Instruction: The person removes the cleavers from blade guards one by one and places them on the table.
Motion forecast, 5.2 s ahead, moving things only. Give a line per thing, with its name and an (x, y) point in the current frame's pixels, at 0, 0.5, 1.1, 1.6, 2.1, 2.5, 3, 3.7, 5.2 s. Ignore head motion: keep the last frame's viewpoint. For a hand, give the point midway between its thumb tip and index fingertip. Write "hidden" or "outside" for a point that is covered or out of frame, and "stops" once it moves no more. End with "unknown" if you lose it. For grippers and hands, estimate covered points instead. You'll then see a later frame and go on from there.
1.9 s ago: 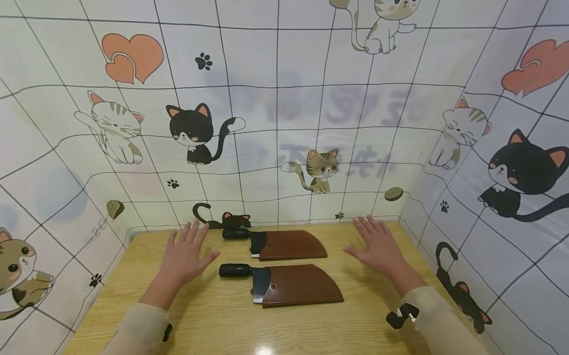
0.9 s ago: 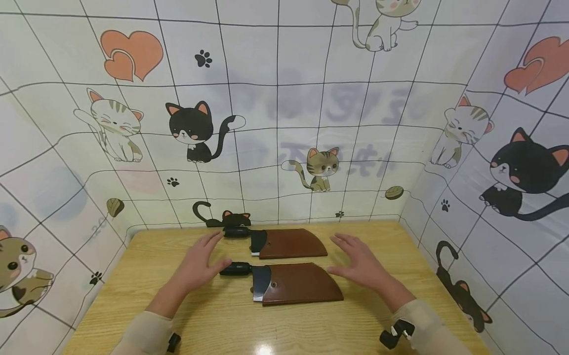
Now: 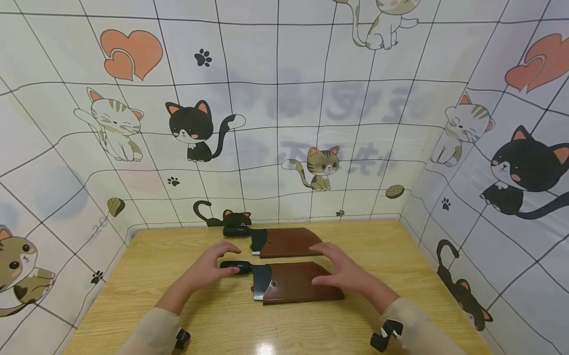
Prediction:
left hand: (243, 260) (248, 264) (250, 267) (251, 268) (251, 270) (253, 267) (252, 265) (253, 263) (255, 261)
right hand: (315, 265) (303, 273) (290, 282) (282, 286) (281, 285) (282, 282) (282, 279) stops

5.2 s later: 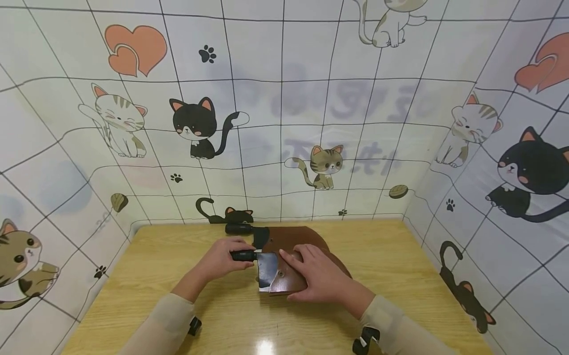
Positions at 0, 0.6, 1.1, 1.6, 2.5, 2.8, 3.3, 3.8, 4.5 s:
brown leather blade guard: (302, 276) (303, 277) (303, 277) (303, 277) (304, 277) (304, 278) (309, 271) (311, 273) (314, 274)
right hand: (286, 275) (287, 275) (288, 275) (288, 275) (288, 276) (289, 276) (295, 269) (298, 272) (301, 274)

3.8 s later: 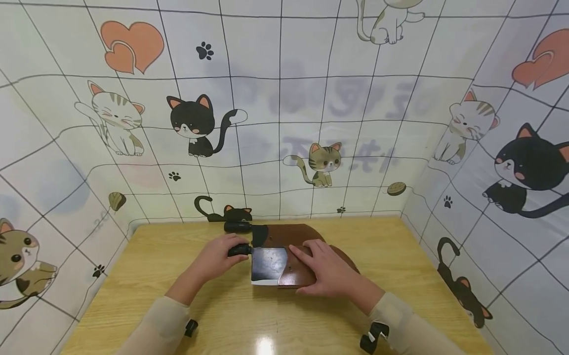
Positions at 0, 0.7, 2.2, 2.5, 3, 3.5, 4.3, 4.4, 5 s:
black-handled cleaver: (265, 263) (262, 265) (259, 267) (258, 268) (257, 268) (254, 268) (252, 267) (252, 267) (245, 266)
brown leather blade guard: (310, 270) (313, 272) (321, 273) (322, 274) (323, 274) (327, 274) (332, 273) (332, 273) (341, 273)
left hand: (252, 251) (247, 253) (241, 256) (240, 256) (237, 256) (235, 255) (233, 256) (233, 255) (225, 255)
right hand: (297, 269) (300, 271) (308, 273) (309, 273) (311, 273) (314, 273) (318, 273) (318, 273) (329, 272)

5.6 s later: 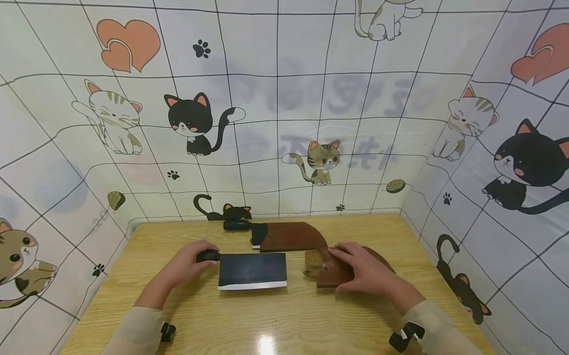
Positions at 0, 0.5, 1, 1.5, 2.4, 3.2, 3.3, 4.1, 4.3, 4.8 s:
left hand: (221, 257) (220, 261) (220, 263) (219, 266) (220, 260) (238, 234) (240, 232) (249, 225) stops

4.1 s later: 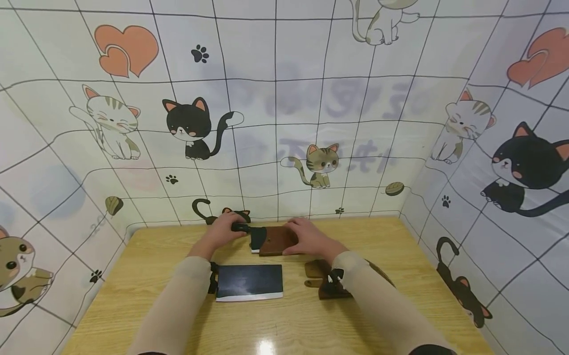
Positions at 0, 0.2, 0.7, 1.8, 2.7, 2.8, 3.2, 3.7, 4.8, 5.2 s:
right hand: (286, 240) (282, 240) (276, 241) (274, 239) (274, 239) (274, 239) (277, 238) stops

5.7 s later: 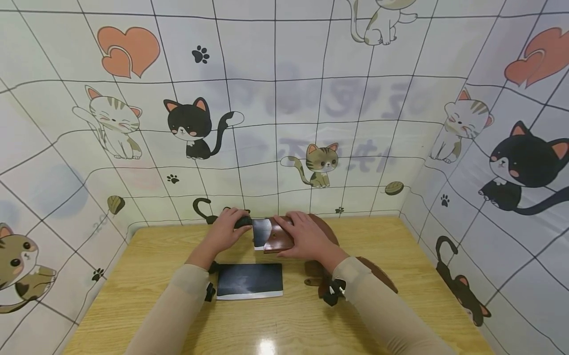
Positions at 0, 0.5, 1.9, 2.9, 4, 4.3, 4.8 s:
brown leather blade guard: (292, 237) (302, 236) (302, 235) (306, 235) (310, 235) stops
left hand: (252, 221) (246, 223) (243, 220) (242, 221) (239, 223) stops
right hand: (280, 236) (290, 236) (290, 234) (294, 234) (299, 235) stops

